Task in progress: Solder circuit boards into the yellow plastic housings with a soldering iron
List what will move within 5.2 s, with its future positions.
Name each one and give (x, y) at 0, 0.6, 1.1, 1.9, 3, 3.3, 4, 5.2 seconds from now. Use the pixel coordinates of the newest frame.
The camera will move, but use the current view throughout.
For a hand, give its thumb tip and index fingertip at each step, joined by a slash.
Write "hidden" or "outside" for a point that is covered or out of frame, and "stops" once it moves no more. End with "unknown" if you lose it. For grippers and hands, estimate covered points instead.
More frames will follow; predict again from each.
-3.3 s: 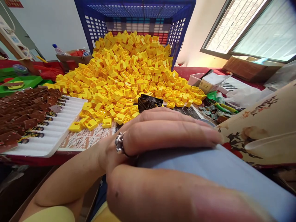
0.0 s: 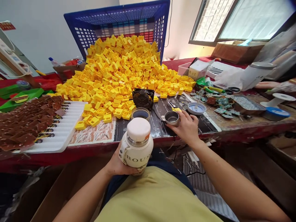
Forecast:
white printed thermos flask: (136, 150) (141, 162) (124, 152) (101, 120) (100, 112) (99, 111) (96, 110) (100, 108)
white thermos cup cap with handle: (172, 118) (178, 120) stops
right hand: (167, 123)/(176, 113) (149, 153)/(132, 138) (160, 174)/(140, 138) (155, 172)/(145, 159) (153, 174)/(142, 160) (155, 172)/(143, 160) (156, 171)/(145, 161) (185, 122)/(185, 116)

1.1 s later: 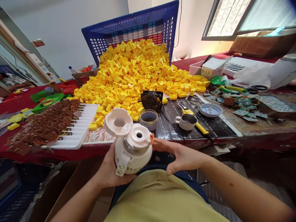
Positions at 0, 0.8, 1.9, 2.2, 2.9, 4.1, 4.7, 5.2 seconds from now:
white printed thermos flask: (132, 153) (111, 121) (110, 114) (109, 113) (107, 113) (110, 110) (108, 111) (108, 111)
left hand: (134, 173)/(123, 136) (110, 132)/(114, 108) (108, 122)/(114, 102) unknown
right hand: (168, 177)/(148, 140) (163, 175)/(153, 162) (161, 177)/(150, 162) (163, 176)/(151, 162) (165, 175)/(153, 163) (197, 124)/(197, 118) (191, 127)/(196, 113) (192, 128)/(197, 113)

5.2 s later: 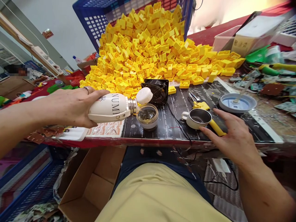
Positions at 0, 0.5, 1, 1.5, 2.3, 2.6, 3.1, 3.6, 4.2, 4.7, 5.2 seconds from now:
white printed thermos flask: (99, 108) (100, 108) (99, 108) (99, 108) (99, 109) (99, 109) (100, 109) (101, 109) (102, 109) (104, 111) (110, 117)
left hand: (97, 123)/(106, 93) (97, 121)/(107, 94) (96, 122)/(107, 94) (97, 122)/(106, 94) (96, 122)/(107, 94) (97, 121)/(108, 93) (98, 122)/(108, 94) (98, 122)/(109, 94) (100, 121)/(110, 93) (101, 123)/(109, 97) (111, 131)/(109, 102)
right hand: (200, 127)/(211, 108) (205, 125)/(216, 109) (206, 126)/(217, 109) (208, 127)/(218, 110) (207, 128)/(217, 111) (208, 128)/(217, 111) (206, 129)/(216, 111) (207, 129)/(216, 110) (206, 128)/(215, 110) (205, 128)/(213, 110) (196, 122)/(204, 104)

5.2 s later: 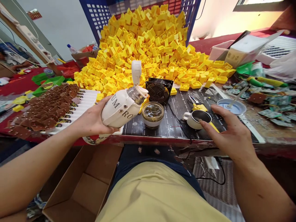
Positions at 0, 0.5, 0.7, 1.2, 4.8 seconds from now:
white printed thermos flask: (116, 112) (149, 142) (143, 139) (138, 132) outside
left hand: (116, 127)/(114, 96) (140, 171)/(145, 123) (143, 169)/(147, 128) (149, 164)/(148, 132) unknown

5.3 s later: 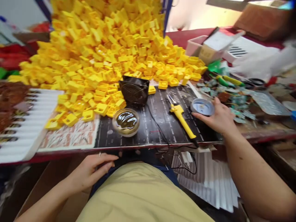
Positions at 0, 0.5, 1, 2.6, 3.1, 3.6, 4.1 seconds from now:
lavender tumbler cup: (126, 123) (126, 123) (126, 123) (122, 128) stops
lavender tumbler lid with straw: (202, 107) (194, 91) (148, 92) (129, 123) (134, 119) stops
left hand: (111, 164)/(118, 161) (110, 140)/(106, 123) (113, 139)/(113, 126) (134, 138)/(123, 116) stops
right hand: (190, 113)/(209, 98) (163, 114)/(168, 74) (124, 115)/(104, 108) (112, 126)/(112, 128) (97, 118)/(119, 107) (137, 134)/(103, 114) (109, 129)/(127, 109)

